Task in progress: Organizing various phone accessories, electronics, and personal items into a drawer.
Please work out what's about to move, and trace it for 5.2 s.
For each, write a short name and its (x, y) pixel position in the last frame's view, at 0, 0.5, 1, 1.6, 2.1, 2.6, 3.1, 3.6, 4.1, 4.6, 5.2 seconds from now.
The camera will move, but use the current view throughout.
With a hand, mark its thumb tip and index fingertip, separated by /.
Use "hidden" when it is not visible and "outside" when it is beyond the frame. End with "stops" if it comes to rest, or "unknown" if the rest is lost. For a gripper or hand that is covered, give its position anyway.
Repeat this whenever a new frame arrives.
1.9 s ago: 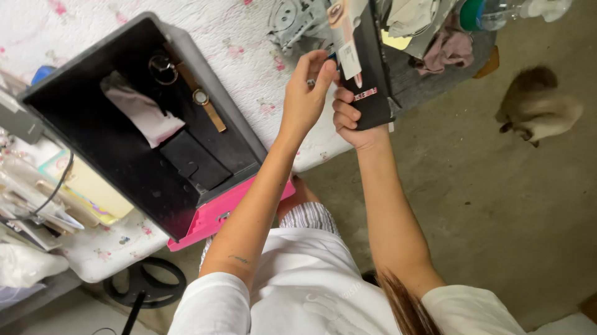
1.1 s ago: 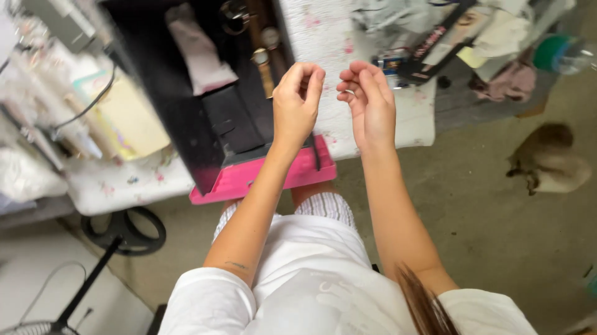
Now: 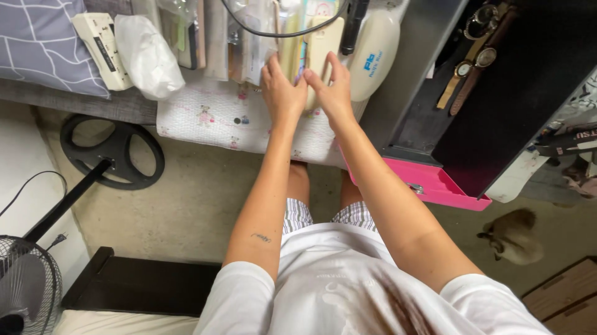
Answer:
nested cream and white phone cases: (319, 56) (350, 51) (350, 79) (353, 76) (313, 112) (321, 132) (322, 110) (227, 57) (240, 56) (226, 33) (212, 26)
frosted white phone case: hidden hidden hidden hidden hidden hidden hidden (151, 16) outside (102, 2) (175, 25)
beige phone case: hidden (316, 34) (308, 51) (300, 56) (305, 60) stops
left hand: (307, 72)/(275, 52) (334, 75)/(329, 61) (315, 67)/(300, 59) (304, 80)/(289, 75) (318, 108)/(313, 90) (321, 121)/(313, 100) (296, 89)/(278, 73) (178, 49)/(165, 34) (176, 22)/outside (96, 8)/(102, 11) (167, 20)/outside
right hand: (308, 73)/(331, 53) (334, 61)/(353, 42) (358, 87)/(350, 84) (350, 102)/(352, 81) (323, 89)/(340, 52) (325, 102)/(331, 79) (323, 115)/(325, 94) (223, 62)/(227, 41) (232, 59)/(240, 43) (219, 33)/(231, 18) (194, 22)/(213, 6)

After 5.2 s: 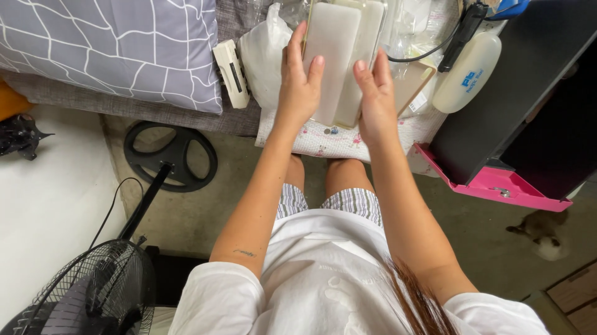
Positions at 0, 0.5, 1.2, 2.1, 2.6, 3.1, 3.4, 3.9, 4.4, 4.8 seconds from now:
nested cream and white phone cases: (362, 61) (326, 71) (331, 73) (317, 72) (332, 77) (382, 97) (398, 102) (407, 103) (445, 120) (541, 151)
frosted white phone case: (328, 61) (313, 72) (323, 74) (306, 73) (325, 76) (380, 97) (398, 102) (408, 104) (443, 119) (541, 150)
clear phone case with QR sticker: hidden hidden (368, 71) (281, 60) (309, 63) (361, 81) (379, 85) (392, 89) (424, 102) (521, 133)
beige phone case: (412, 86) (412, 86) (412, 86) (412, 86) (412, 86) (431, 90) (439, 96) (441, 110) (485, 137) (577, 169)
amber-tinted clear phone cases: hidden hidden hidden (380, 63) (368, 85) stops
left hand: (325, 56)/(308, 26) (338, 86)/(333, 49) (352, 85)/(338, 44) (342, 78)/(328, 57) (361, 84)/(343, 58) (420, 113)/(406, 86) (444, 126)/(429, 91) (455, 133)/(436, 89) (506, 165)/(499, 121) outside
right hand: (361, 62)/(368, 40) (358, 91)/(364, 51) (407, 84)/(378, 69) (405, 84)/(402, 84) (395, 94)/(395, 91) (419, 110)/(439, 108) (441, 120)/(444, 118) (460, 111)/(463, 109) (523, 162)/(522, 136) outside

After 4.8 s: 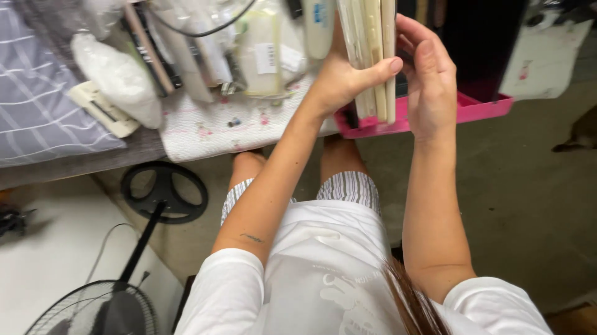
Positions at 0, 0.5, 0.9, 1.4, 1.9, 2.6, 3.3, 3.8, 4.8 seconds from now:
nested cream and white phone cases: (373, 51) (414, 52) (418, 43) (429, 40) (444, 44) stops
frosted white phone case: (357, 51) (402, 51) (406, 42) (416, 37) (427, 44) (427, 44) (427, 44) (427, 44) hidden
clear phone case with QR sticker: (348, 42) (395, 45) (398, 40) (409, 33) (421, 49) (421, 49) (421, 49) hidden hidden
beige phone case: (388, 54) (427, 55) (432, 41) (442, 38) (452, 45) stops
yellow phone case in plastic wrap: (261, 54) (261, 54) (261, 54) (261, 54) (261, 54) (234, 49) (245, 52) (402, 41) (420, 44)
clear phone case in barcode-labelled wrap: (293, 56) (293, 56) (293, 56) (293, 56) (293, 56) (268, 38) (322, 43) (414, 36) (437, 28)
left hand: (395, 67)/(372, 5) (441, 61)/(403, 13) (438, 65)/(401, 29) (439, 60)/(421, 19) (334, 44)/(338, 45) (250, 72)/(206, 54) (225, 60)/(223, 37) (413, 57)/(395, 54) (422, 78)/(409, 64)
right hand: (427, 44)/(403, 19) (477, 38)/(459, 31) (460, 49)/(455, 36) (457, 59)/(463, 40) (397, 42)/(384, 30) (253, 60)/(262, 52) (319, 37)/(322, 29) (415, 55)/(419, 41) (443, 51)/(448, 33)

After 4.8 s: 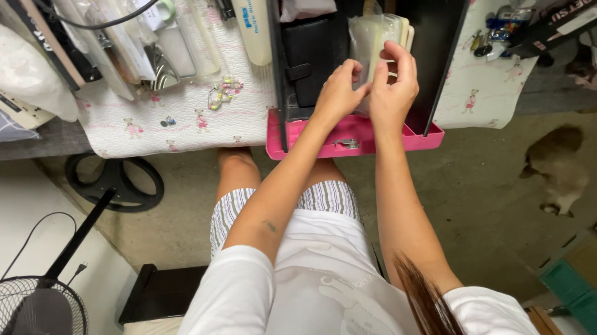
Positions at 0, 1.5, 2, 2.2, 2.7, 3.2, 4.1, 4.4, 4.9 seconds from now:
clear phone case in barcode-labelled wrap: (392, 37) (389, 57) (389, 57) (389, 57) hidden hidden hidden hidden hidden
grey-edged phone case in plastic wrap: (177, 47) (181, 37) (181, 46) (245, 51) (357, 57) (363, 50) (368, 58) (361, 57) (361, 57)
white-rimmed clear case in plastic wrap: (203, 39) outside (199, 43) (247, 48) (378, 55) (379, 47) (377, 43) (342, 70) hidden
silver wavy phone case: (160, 70) (160, 70) (160, 70) (160, 70) (160, 70) (160, 70) (160, 70) (160, 70) (171, 59)
left hand: (368, 88)/(356, 72) (166, 43)/(163, 33) (134, 36)/(152, 25) (187, 34)/(208, 23) (345, 61)/(322, 31) (360, 79)/(350, 56) (367, 101)/(357, 84) (240, 59)/(238, 62) (147, 64)/(88, 46)
right hand: (383, 62)/(388, 44) (169, 48)/(181, 22) (233, 28)/(227, 41) (268, 38)/(256, 50) (361, 60)/(372, 44) (366, 70)/(374, 66) (385, 63)/(400, 48) (266, 47)/(266, 36) (177, 56)/(181, 39)

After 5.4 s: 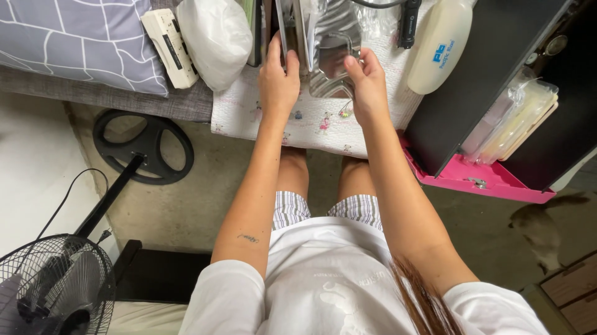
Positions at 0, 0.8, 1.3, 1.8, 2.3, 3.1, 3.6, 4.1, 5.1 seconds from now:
silver wavy phone case: (334, 51) (370, 46) (325, 64) (296, 70) (307, 73) (323, 98) (335, 83) (468, 137) (487, 118)
amber-tinted clear phone cases: (286, 46) (286, 46) (286, 46) (286, 46) (345, 42) (382, 94) (374, 102) (512, 146) (506, 129)
screen protector pack with green label: (285, 33) (297, 44) (283, 54) (275, 50) (280, 49) (275, 67) stops
left hand: (292, 51)/(279, 28) (292, 65)/(286, 52) (286, 71)/(283, 68) (275, 73)/(254, 60) (308, 82)/(287, 79) (322, 99)/(316, 87) (364, 97)/(358, 82) (499, 143)/(488, 122) (513, 117)/(501, 94)
right hand: (346, 56)/(348, 51) (381, 58)/(377, 52) (333, 80)/(341, 79) (331, 56)/(344, 35) (341, 55)/(350, 53) (414, 104)/(411, 97) (395, 124)/(398, 105) (502, 134)/(488, 117) (491, 124)/(483, 121)

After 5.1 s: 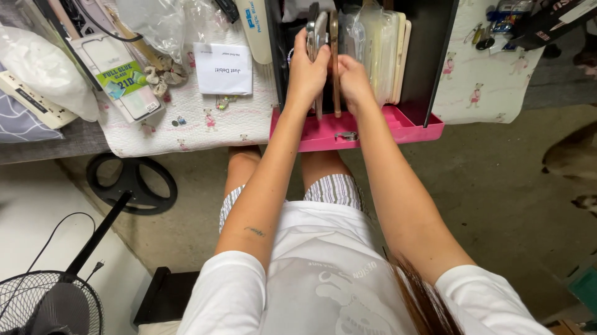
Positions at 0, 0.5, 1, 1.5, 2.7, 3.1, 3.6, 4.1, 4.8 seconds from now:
silver wavy phone case: (314, 56) (331, 51) (345, 44) (353, 49) stops
amber-tinted clear phone cases: (334, 61) (349, 51) (359, 44) (371, 51) stops
screen protector pack with green label: (118, 78) (118, 78) (118, 78) (118, 78) (86, 71) (85, 63) (114, 43) (194, 12) (346, 36)
mauve phone case: hidden hidden hidden hidden (106, 27) (95, 18) (81, 39) (171, 9) (334, 34)
left hand: (325, 45)/(310, 26) (342, 61)/(325, 36) (356, 64)/(337, 41) (267, 64)/(267, 58) (62, 93)/(52, 92) (58, 87)/(50, 84) (101, 66)/(92, 56) (159, 29)/(138, 14) (350, 60)/(329, 56)
right hand: (332, 60)/(325, 60) (358, 66)/(358, 60) (362, 65)/(370, 68) (283, 52)/(281, 55) (117, 36)/(124, 26) (123, 34)/(119, 25) (119, 76)/(106, 57) (200, 71)/(200, 45) (345, 81)/(349, 74)

